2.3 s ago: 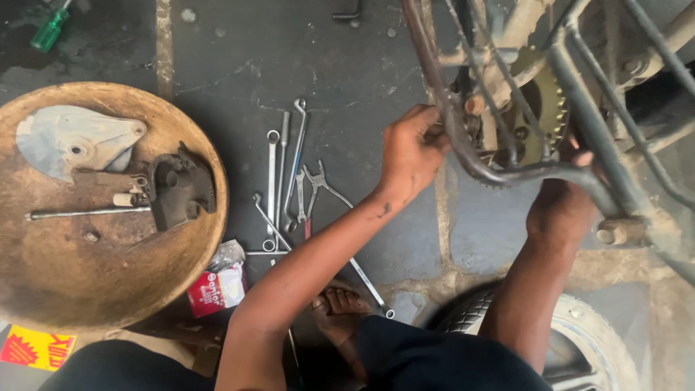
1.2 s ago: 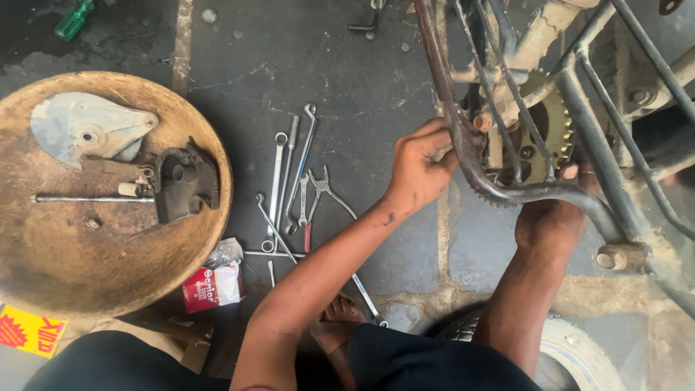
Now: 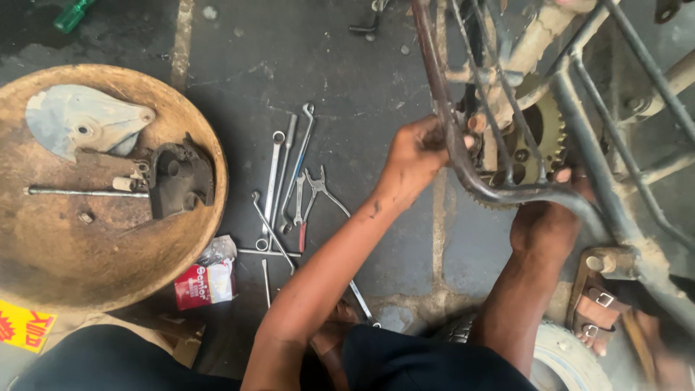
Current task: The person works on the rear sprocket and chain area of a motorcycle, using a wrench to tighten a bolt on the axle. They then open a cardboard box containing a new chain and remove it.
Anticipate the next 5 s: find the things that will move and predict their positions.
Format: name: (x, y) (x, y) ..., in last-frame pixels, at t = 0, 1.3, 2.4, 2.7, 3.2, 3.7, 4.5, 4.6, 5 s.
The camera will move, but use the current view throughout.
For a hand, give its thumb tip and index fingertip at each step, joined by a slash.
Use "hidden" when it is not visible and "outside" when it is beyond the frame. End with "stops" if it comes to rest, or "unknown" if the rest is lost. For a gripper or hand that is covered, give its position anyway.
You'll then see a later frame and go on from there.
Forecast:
left hand: (470, 144)/(468, 131) (465, 151)/(475, 132) (454, 156)/(471, 136) (464, 155)/(477, 140) (483, 153)/(483, 126) (477, 150)/(472, 134) (470, 151)/(465, 147) (474, 151)/(465, 143) (475, 146)/(467, 136)

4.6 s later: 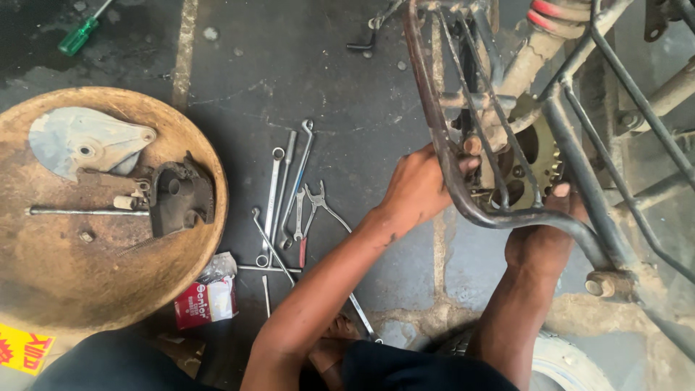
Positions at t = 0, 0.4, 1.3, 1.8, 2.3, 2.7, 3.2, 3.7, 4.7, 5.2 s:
left hand: (472, 165)/(463, 157) (472, 161)/(465, 151) (474, 160)/(458, 165) (466, 154)/(451, 160) (466, 166)/(456, 139) (463, 160)/(455, 158) (439, 172)/(451, 145) (457, 155)/(457, 143) (469, 169)/(463, 146) (469, 167)/(469, 144)
right hand: (564, 188)/(566, 159) (566, 187)/(565, 157) (560, 187)/(560, 159) (524, 188)/(555, 156) (508, 193)/(543, 164) (513, 194)/(562, 162) (509, 193)/(554, 162) (510, 193)/(560, 160) (512, 189)/(561, 159) (426, 224)/(419, 220)

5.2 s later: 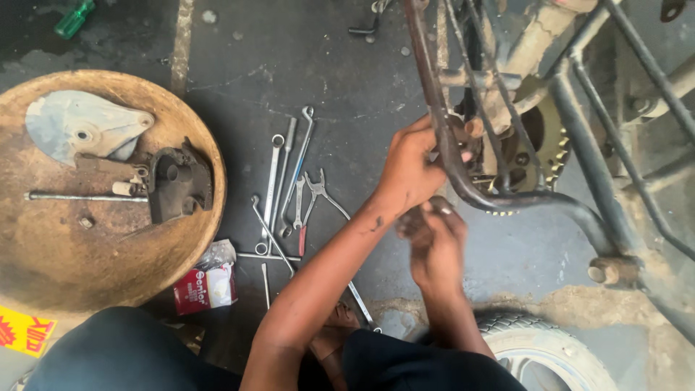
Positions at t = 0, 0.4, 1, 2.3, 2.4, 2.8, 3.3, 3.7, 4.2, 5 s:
left hand: (472, 154)/(472, 131) (470, 150)/(467, 131) (465, 156)/(459, 140) (465, 156)/(477, 124) (468, 145)/(467, 126) (474, 153)/(465, 136) (471, 145)/(460, 148) (467, 153)/(449, 157) stops
right hand: (427, 213)/(420, 210) (461, 164)/(443, 138) (454, 177)/(437, 150) (530, 191)/(560, 165) (530, 192)/(555, 167) (527, 192)/(566, 160) (525, 196)/(569, 163) (535, 192)/(576, 162) (540, 184)/(570, 154) (541, 186)/(569, 153)

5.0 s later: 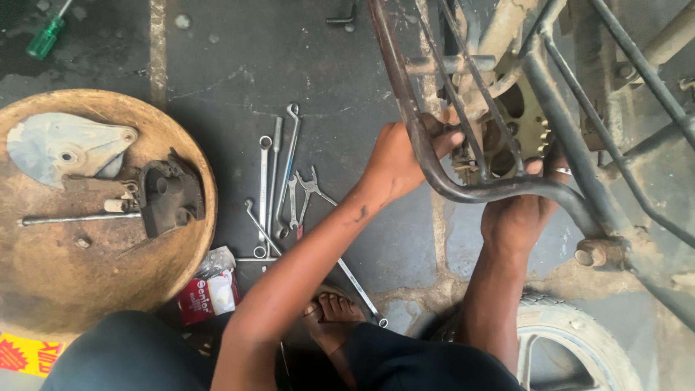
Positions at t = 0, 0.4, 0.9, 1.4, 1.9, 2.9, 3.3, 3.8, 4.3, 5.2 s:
small metal axle nut: (456, 133) (448, 133) (448, 133) (453, 146) (452, 134) hidden hidden hidden hidden hidden
left hand: (458, 139)/(439, 144) (451, 184)/(462, 165) (447, 192)/(467, 175) (438, 183)/(463, 166) (445, 145)/(443, 124) (452, 127)/(444, 114) (449, 128)/(438, 120) (442, 125)/(438, 126) (448, 134)/(441, 128) (452, 127)/(443, 121)
right hand: (533, 164)/(559, 128) (530, 166)/(555, 130) (525, 166)/(542, 142) (523, 167)/(557, 136) (495, 151)/(547, 131) (525, 170)/(549, 126) (534, 161)/(547, 125) (539, 150)/(542, 122) (546, 153)/(549, 123) (544, 147)/(549, 123)

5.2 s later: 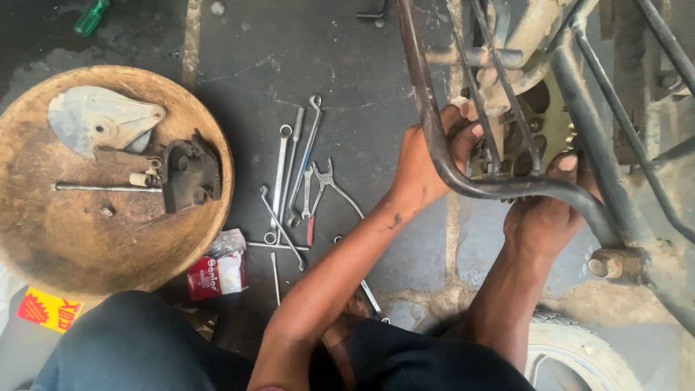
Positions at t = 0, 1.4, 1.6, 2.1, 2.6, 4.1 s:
large ring wrench with blue label: (306, 160) (306, 160) (306, 160) (306, 160) (306, 160) (336, 159)
left hand: (475, 129)/(466, 123) (475, 136)/(471, 102) (476, 129)/(472, 111) (477, 120)/(471, 135) (480, 136)/(464, 126) (338, 170)/(335, 164)
right hand: (571, 157)/(579, 133) (570, 163)/(588, 128) (574, 162)/(593, 121) (566, 164)/(594, 124) (568, 152)/(587, 126) (361, 196)/(364, 188)

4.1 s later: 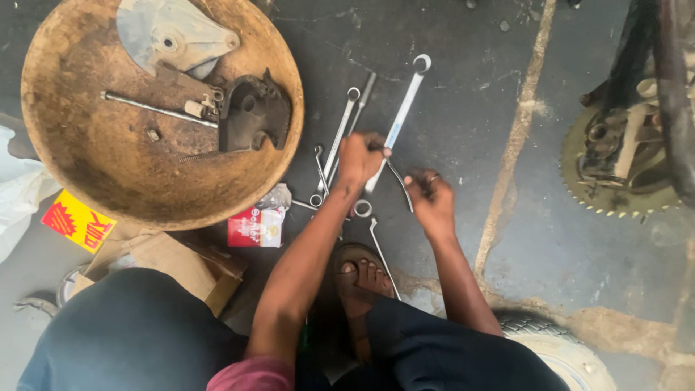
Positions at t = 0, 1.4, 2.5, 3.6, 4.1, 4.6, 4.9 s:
large ring wrench with blue label: (393, 135) (505, 219) (483, 197) (545, 137) (501, 139) (501, 239) (534, 262)
left hand: (390, 146)/(387, 139) (585, 129)/(557, 139) (527, 125)/(529, 86) (555, 157)/(569, 120) (524, 132)/(554, 96) (569, 134)/(556, 124) (572, 133)/(560, 127)
right hand: (407, 177)/(410, 170) (493, 229)/(509, 220) (457, 229)/(473, 197) (450, 160)/(466, 141) (455, 189)/(464, 174) (494, 267)/(490, 225) (551, 282)/(524, 231)

